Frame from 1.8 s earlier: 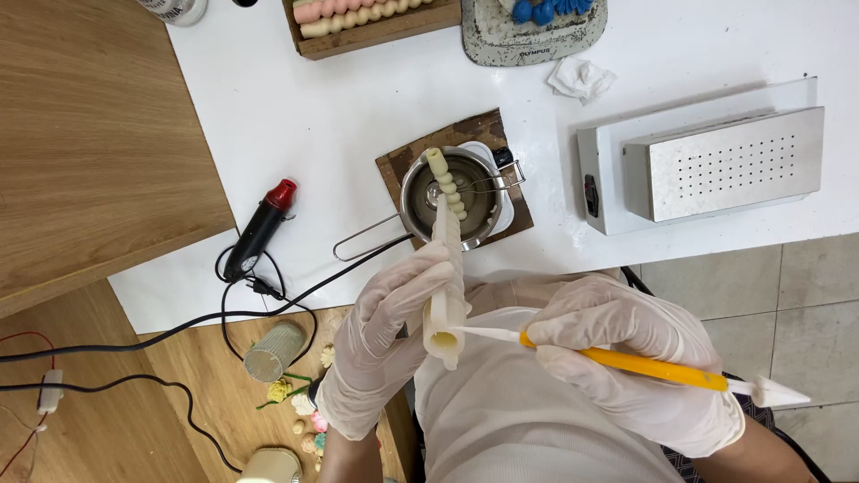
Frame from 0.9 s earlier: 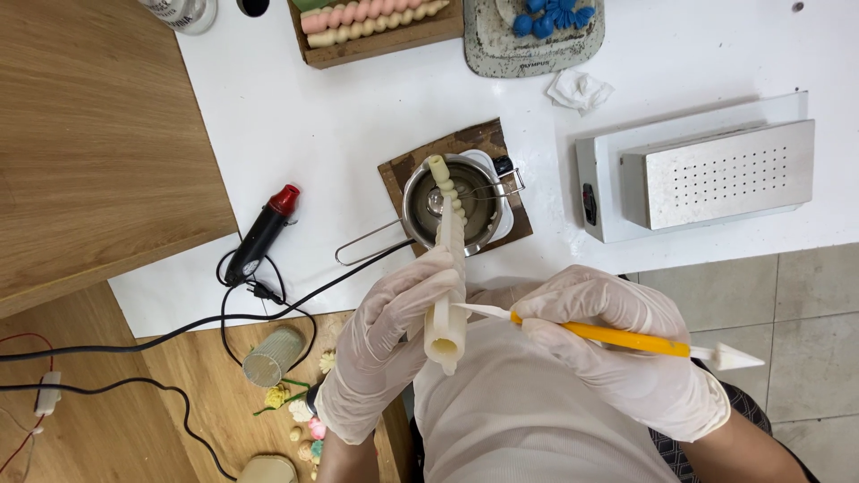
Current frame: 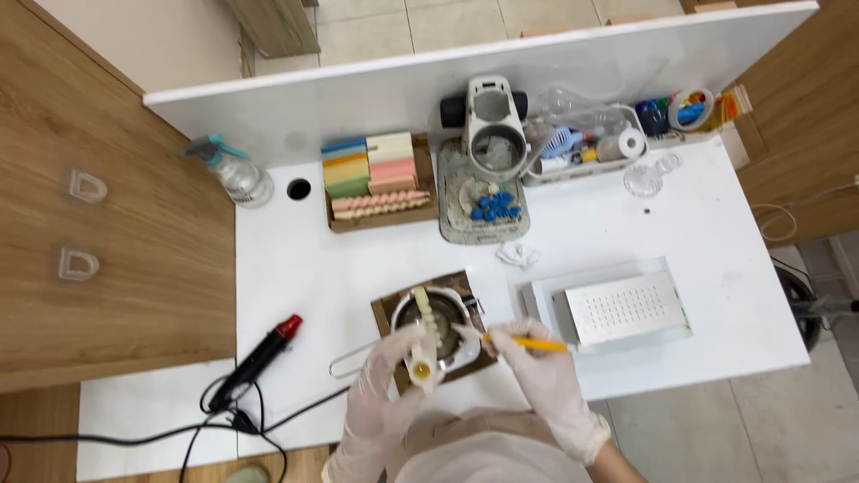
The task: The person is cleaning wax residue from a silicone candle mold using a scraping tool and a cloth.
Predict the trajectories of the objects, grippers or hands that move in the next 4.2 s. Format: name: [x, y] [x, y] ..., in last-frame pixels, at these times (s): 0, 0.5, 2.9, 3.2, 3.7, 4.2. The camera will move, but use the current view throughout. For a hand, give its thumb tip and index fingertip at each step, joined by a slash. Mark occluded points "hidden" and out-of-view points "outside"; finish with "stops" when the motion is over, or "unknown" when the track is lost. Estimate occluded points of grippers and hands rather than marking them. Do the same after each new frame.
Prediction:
translucent white silicone candle mold: [424, 360] [423, 345] [431, 341] stops
yellow scraping tool with white tips: [526, 342] [504, 342] hidden [590, 357] [519, 368] [517, 353]
left hand: [423, 384]/[413, 333] [440, 360]/[411, 321] [446, 353]/[421, 313] [440, 357]/[412, 317] [443, 352]/[413, 314] [443, 348]/[414, 311]

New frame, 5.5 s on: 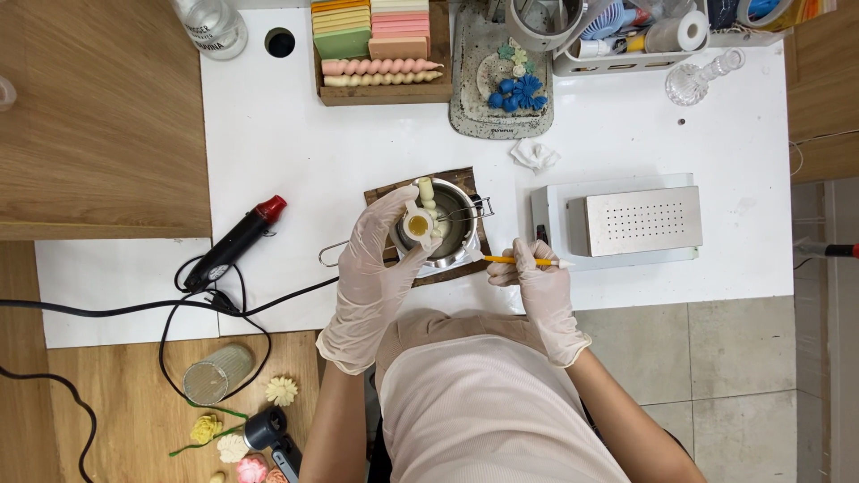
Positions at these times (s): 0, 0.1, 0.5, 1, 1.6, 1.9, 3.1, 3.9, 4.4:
yellow scraping tool with white tips: [515, 260] [513, 260] [513, 261] [529, 255] [553, 293] [529, 299] [493, 331] [502, 340] [501, 340]
left hand: [436, 243]/[409, 190] [436, 243]/[409, 191] [434, 245]/[404, 195] [436, 246]/[405, 195] [448, 260]/[417, 209] [456, 259]/[424, 202] [445, 255]/[411, 203] [447, 258]/[415, 200] [453, 261]/[421, 201]
right hand: [519, 242]/[511, 256] [517, 242]/[508, 256] [512, 243]/[507, 257] [528, 240]/[516, 248] [521, 281]/[522, 278] [495, 280]/[498, 273] [466, 292]/[452, 306] [477, 298]/[459, 308] [474, 305]/[455, 319]

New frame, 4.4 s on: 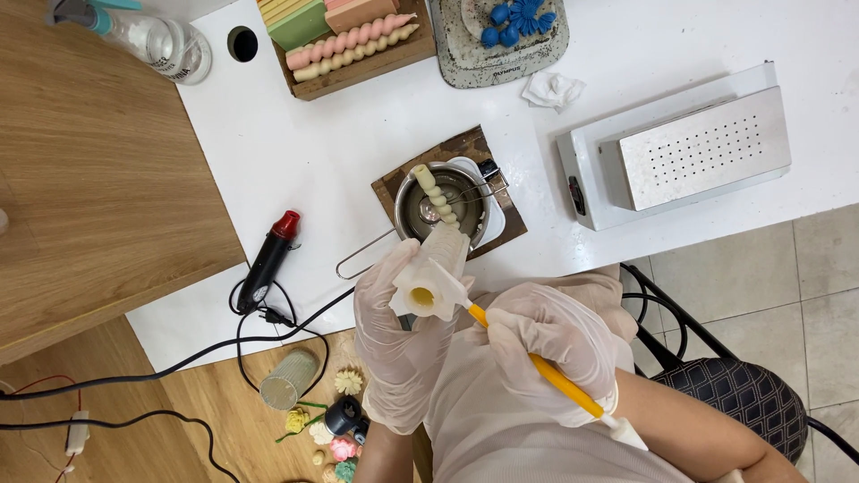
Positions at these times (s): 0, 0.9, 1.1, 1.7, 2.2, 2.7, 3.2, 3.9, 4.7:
translucent white silicone candle mold: [435, 271] [433, 273] [435, 273] [433, 274] [432, 274] [432, 278] [420, 283] [434, 269] [432, 265]
yellow scraping tool with white tips: [536, 360] [532, 354] [537, 360] [530, 355] [537, 372] [537, 360] [524, 345] [520, 347] [546, 293]
right hand: [501, 326]/[485, 337] [499, 316]/[482, 329] [502, 316]/[489, 340] [498, 312]/[484, 336] [501, 329]/[486, 351] [506, 318]/[483, 337] [484, 312]/[484, 318] [481, 319]/[476, 308] [506, 283]/[511, 275]

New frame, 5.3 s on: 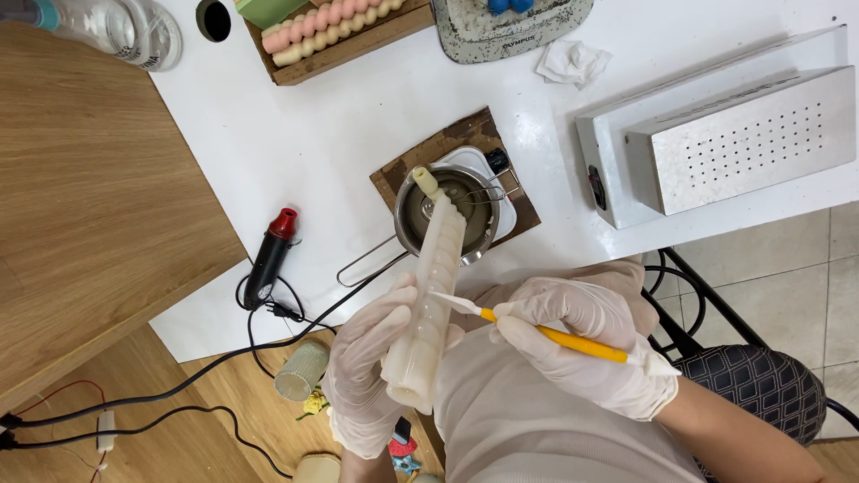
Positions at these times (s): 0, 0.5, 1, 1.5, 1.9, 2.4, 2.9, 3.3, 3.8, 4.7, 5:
translucent white silicone candle mold: [428, 303] [430, 312] [425, 318] [421, 321] [418, 320] [415, 329] [410, 323] [404, 323] [397, 334] [399, 350] [400, 340]
yellow scraping tool with white tips: [554, 335] [557, 345] [538, 292] [524, 265] [525, 264] [525, 252] [529, 251] [533, 266] [542, 280] [722, 185] [721, 185]
left hand: [442, 353]/[405, 313] [446, 369]/[410, 327] [452, 361]/[403, 326] [447, 360]/[398, 330] [441, 356]/[389, 324] [446, 348]/[381, 332] [443, 332]/[385, 303] [437, 333]/[379, 303] [434, 342]/[376, 320] [433, 360]/[372, 331] [431, 358]/[379, 319]
right hand: [505, 326]/[514, 325] [508, 340]/[510, 331] [500, 283]/[510, 288] [488, 253]/[500, 260] [492, 253]/[498, 257] [500, 238]/[503, 245] [507, 228]/[508, 236] [512, 238]/[515, 249] [525, 248]/[530, 258] [730, 163]/[740, 143] [728, 168]/[733, 143]

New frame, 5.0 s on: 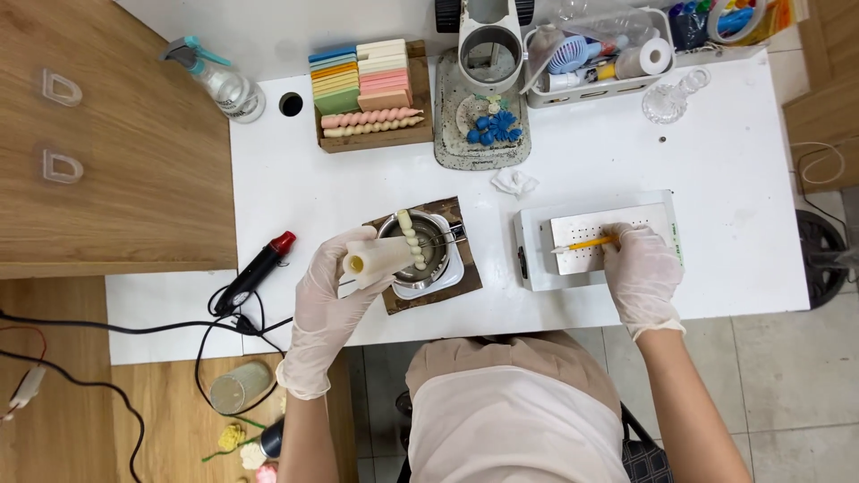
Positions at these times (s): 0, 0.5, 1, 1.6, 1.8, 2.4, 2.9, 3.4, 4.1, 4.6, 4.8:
translucent white silicone candle mold: [377, 258] [396, 265] [399, 272] [399, 267] [394, 268] [395, 273] [398, 274] [386, 275] [393, 279] [395, 268] [399, 268]
crumpled white cloth: [514, 182] [514, 182] [507, 183] [494, 176] [448, 235] [401, 248] [407, 252] [405, 257] [400, 251] [417, 262] [418, 264]
left hand: [393, 281]/[369, 235] [412, 286]/[381, 243] [415, 291]/[373, 252] [419, 286]/[379, 248] [418, 287]/[376, 243] [416, 296]/[381, 247] [423, 290]/[381, 243] [421, 290]/[378, 241] [423, 290]/[380, 245] [421, 287]/[374, 234] [419, 287]/[379, 236]
right hand: [609, 246]/[611, 231] [623, 251]/[619, 222] [531, 191]/[513, 173] [501, 180]/[491, 180] [466, 241]/[453, 228] [411, 275]/[397, 249] [418, 284]/[406, 263] [419, 288]/[406, 263] [420, 278]/[400, 251] [443, 286]/[413, 265] [445, 292]/[415, 272]

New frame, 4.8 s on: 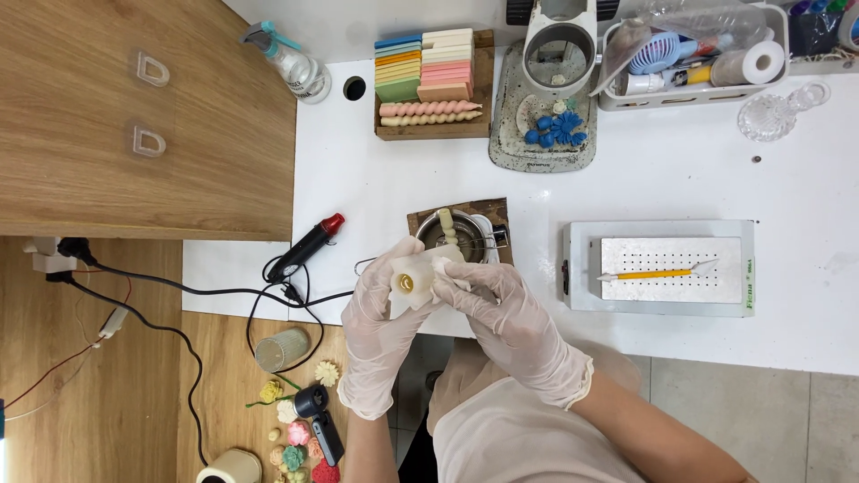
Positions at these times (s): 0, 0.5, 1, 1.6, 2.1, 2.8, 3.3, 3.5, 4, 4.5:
translucent white silicone candle mold: [423, 276] [425, 277] [428, 287] [430, 282] [419, 271] [406, 282] [408, 275] [405, 276] [408, 288] [417, 280]
crumpled white cloth: [444, 272] [449, 272] [447, 260] [451, 262] [458, 265] [427, 256] [434, 278] [449, 267] [431, 266] [447, 275]
left hand: [441, 297]/[406, 243] [446, 297]/[413, 244] [457, 302]/[423, 250] [456, 296]/[421, 249] [440, 290]/[399, 245] [436, 301]/[400, 259] [427, 295]/[389, 257] [428, 297]/[388, 258] [437, 301]/[399, 262] [439, 299]/[402, 261]
right hand: [467, 306]/[436, 285] [465, 303]/[443, 282] [461, 287]/[446, 268] [466, 282]/[452, 261] [471, 293]/[454, 268] [449, 280]/[421, 250] [450, 306]/[430, 280] [452, 296]/[448, 264] [438, 273]/[430, 255] [448, 289]/[441, 268]

